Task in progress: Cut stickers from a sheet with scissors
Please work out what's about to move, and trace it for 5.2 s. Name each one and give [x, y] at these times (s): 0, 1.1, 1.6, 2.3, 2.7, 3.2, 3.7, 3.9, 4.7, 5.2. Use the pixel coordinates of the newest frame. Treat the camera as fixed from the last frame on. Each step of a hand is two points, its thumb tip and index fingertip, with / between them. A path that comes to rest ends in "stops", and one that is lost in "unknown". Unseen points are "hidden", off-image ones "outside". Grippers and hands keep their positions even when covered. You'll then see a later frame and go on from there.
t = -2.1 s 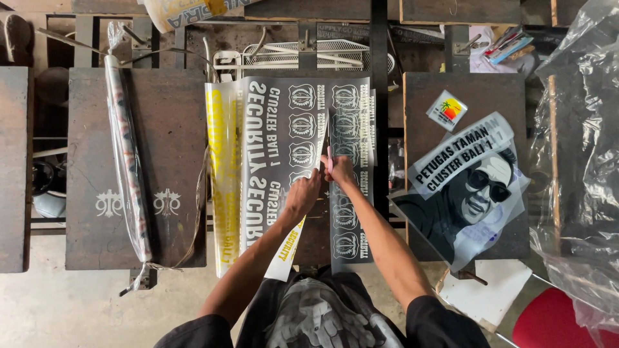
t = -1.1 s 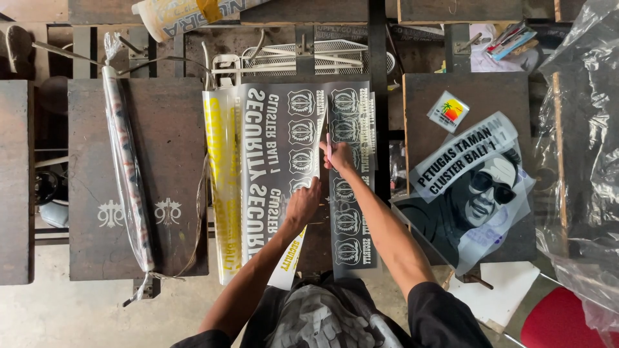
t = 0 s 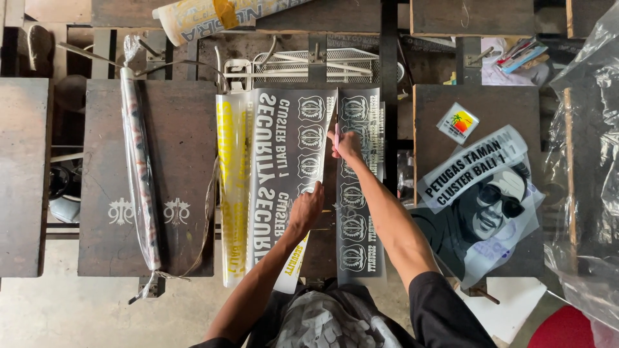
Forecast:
pink-handled scissors: [337, 128] [337, 169] [360, 226] [380, 209] [385, 208] [347, 347] [333, 316] [331, 311] [329, 307] [328, 301]
large SECURITY lettering sticker sheet: [274, 186] [266, 185] [296, 190] [292, 189] [293, 196] [290, 189] [286, 199] stops
left hand: [323, 193]/[320, 189] [315, 191]/[313, 194] [368, 198]/[367, 194] [316, 281]/[317, 265] [323, 285]/[327, 280] [315, 284]/[327, 273] [312, 285]/[316, 281] [313, 285]/[317, 282] [314, 286]/[318, 283] [313, 293]/[316, 290]
right hand: [326, 133]/[333, 145] [319, 168]/[324, 184] [342, 228]/[350, 237] [362, 217]/[368, 224] [373, 217]/[379, 227] outside [317, 320]/[331, 343] [317, 322]/[331, 345] [317, 320]/[330, 340] [316, 309]/[326, 327]

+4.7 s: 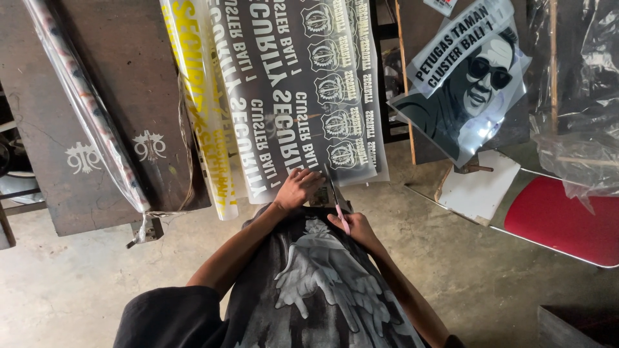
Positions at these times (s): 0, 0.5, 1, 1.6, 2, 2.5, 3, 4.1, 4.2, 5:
pink-handled scissors: [338, 205] [335, 200] [333, 196] [332, 188] [329, 181] [327, 176] [324, 172] [326, 175] [326, 173] [323, 168]
left hand: [320, 184]/[324, 180] [322, 188]/[324, 185] [321, 193]/[321, 189] [318, 197]/[318, 193] [316, 196]/[317, 193] [311, 196]/[315, 194] [311, 198]/[315, 194] [311, 195]/[313, 190] [311, 197]/[313, 192] [313, 202]/[314, 196]
right hand: [328, 218]/[344, 233] [325, 209]/[338, 224] [321, 208]/[336, 222] [316, 195]/[333, 215] [316, 190]/[331, 206] [313, 183]/[328, 198] [310, 177]/[324, 195] [314, 179]/[328, 207] [314, 179]/[327, 206] [311, 172]/[325, 192]

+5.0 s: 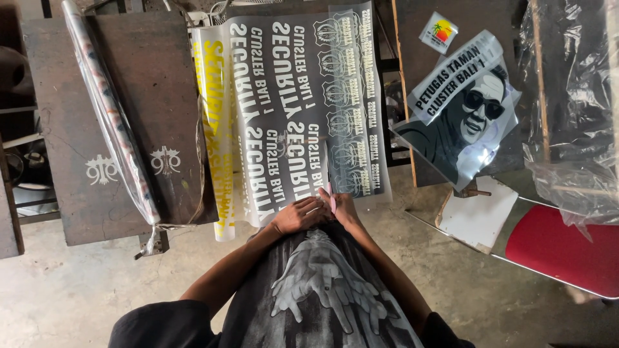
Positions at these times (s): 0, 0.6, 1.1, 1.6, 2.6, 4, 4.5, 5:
pink-handled scissors: [330, 187] [329, 180] [329, 175] [333, 176] [342, 166] [331, 157] [330, 151] [330, 138]
large SECURITY lettering sticker sheet: [285, 120] [282, 120] [281, 121] [281, 122] [282, 120] [274, 122] [270, 124] [268, 125]
left hand: [321, 217]/[322, 211] [319, 218]/[321, 212] [323, 220]/[323, 206] [330, 170]/[319, 163] [328, 153]/[324, 146] [323, 151]/[319, 153] stops
right hand: [318, 190]/[331, 210] [317, 185]/[331, 206] [319, 180]/[331, 198] [328, 187]/[334, 193] [338, 178]/[347, 186] [321, 163]/[328, 174] [322, 155]/[328, 165] [321, 141]/[329, 155]

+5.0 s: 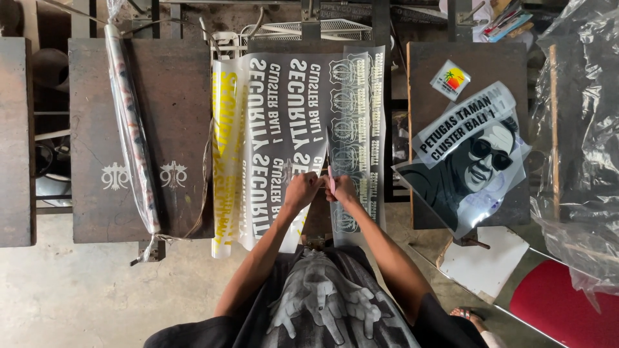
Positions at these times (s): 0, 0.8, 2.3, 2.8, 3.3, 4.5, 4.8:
pink-handled scissors: [330, 172] [329, 157] [326, 128] [326, 123] [326, 119] [328, 104] [326, 97]
large SECURITY lettering sticker sheet: [273, 153] [273, 151] [272, 139] stops
left hand: [323, 181]/[318, 185] [322, 184]/[316, 187] [320, 167]/[309, 179] [319, 125]/[313, 128] [321, 116]/[316, 124] stops
right hand: [320, 175]/[326, 189] [318, 161]/[325, 173] [316, 135]/[322, 143] [317, 128]/[328, 136] [313, 118]/[326, 129] [317, 104]/[323, 118] [314, 98]/[321, 112]

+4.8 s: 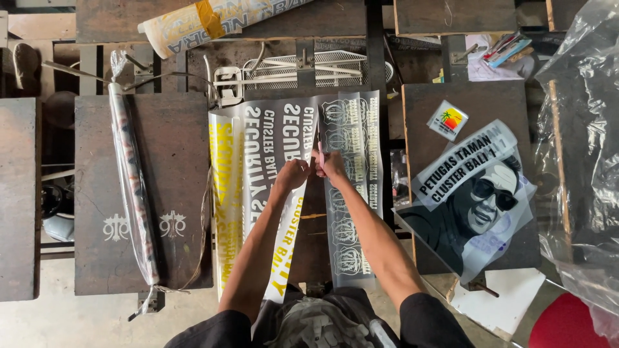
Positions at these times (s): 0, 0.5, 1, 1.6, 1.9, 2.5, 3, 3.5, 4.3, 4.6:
pink-handled scissors: [320, 148] [320, 137] [320, 130] [382, 209] [371, 201] [337, 203] [307, 251] [304, 241] [358, 208] [353, 207]
large SECURITY lettering sticker sheet: [261, 193] [262, 195] [262, 198] [265, 205] stops
long strips of badge stickers: [352, 188] [352, 188] [352, 188] [352, 188] [353, 190] [329, 186] [271, 217] [292, 209] [277, 214] [271, 215]
left hand: [312, 166]/[309, 170] [311, 170]/[308, 173] [306, 172]/[303, 175] [332, 210]/[327, 205] [340, 206]/[337, 205] [325, 203]/[324, 203] [260, 232]/[271, 223] [260, 228]/[262, 209] [246, 225]/[241, 232] [233, 223]/[220, 221]
right hand: [308, 150]/[315, 163] [308, 140]/[315, 151] [308, 133]/[314, 146] [365, 221]/[375, 225] [360, 218]/[377, 219] [345, 222]/[349, 219] [318, 243]/[322, 244] [304, 241]/[312, 236] [345, 224]/[368, 222] [342, 223]/[363, 222]

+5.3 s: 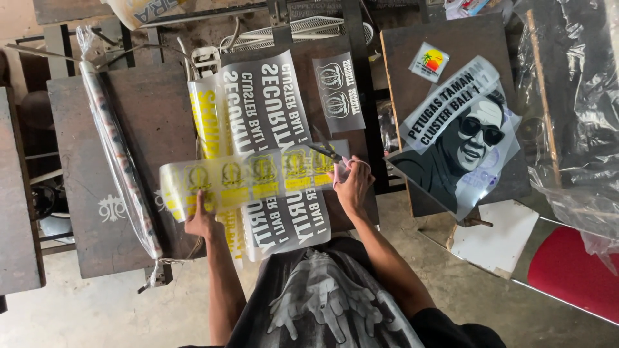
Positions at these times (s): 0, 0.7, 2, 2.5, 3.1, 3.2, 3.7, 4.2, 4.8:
pink-handled scissors: [336, 158] [355, 103] [369, 157] [366, 158] [348, 208] [343, 211] [327, 206] stops
long strips of badge stickers: [256, 176] [243, 183] [245, 183] [255, 182] stops
small two-badge sticker piece: [339, 92] [337, 93] [297, 164] hidden hidden hidden hidden hidden hidden
left hand: [202, 186]/[199, 201] [225, 199]/[221, 218] [300, 171]/[296, 163] [316, 181]/[312, 176] [311, 169]/[310, 166] [312, 169]/[310, 165] [317, 181]/[313, 178] stops
right hand: [327, 174]/[348, 165] [354, 126]/[363, 119] [336, 169]/[350, 174] [350, 171]/[360, 170] [343, 218]/[347, 239] [341, 215]/[345, 243] [317, 210]/[326, 228] stops

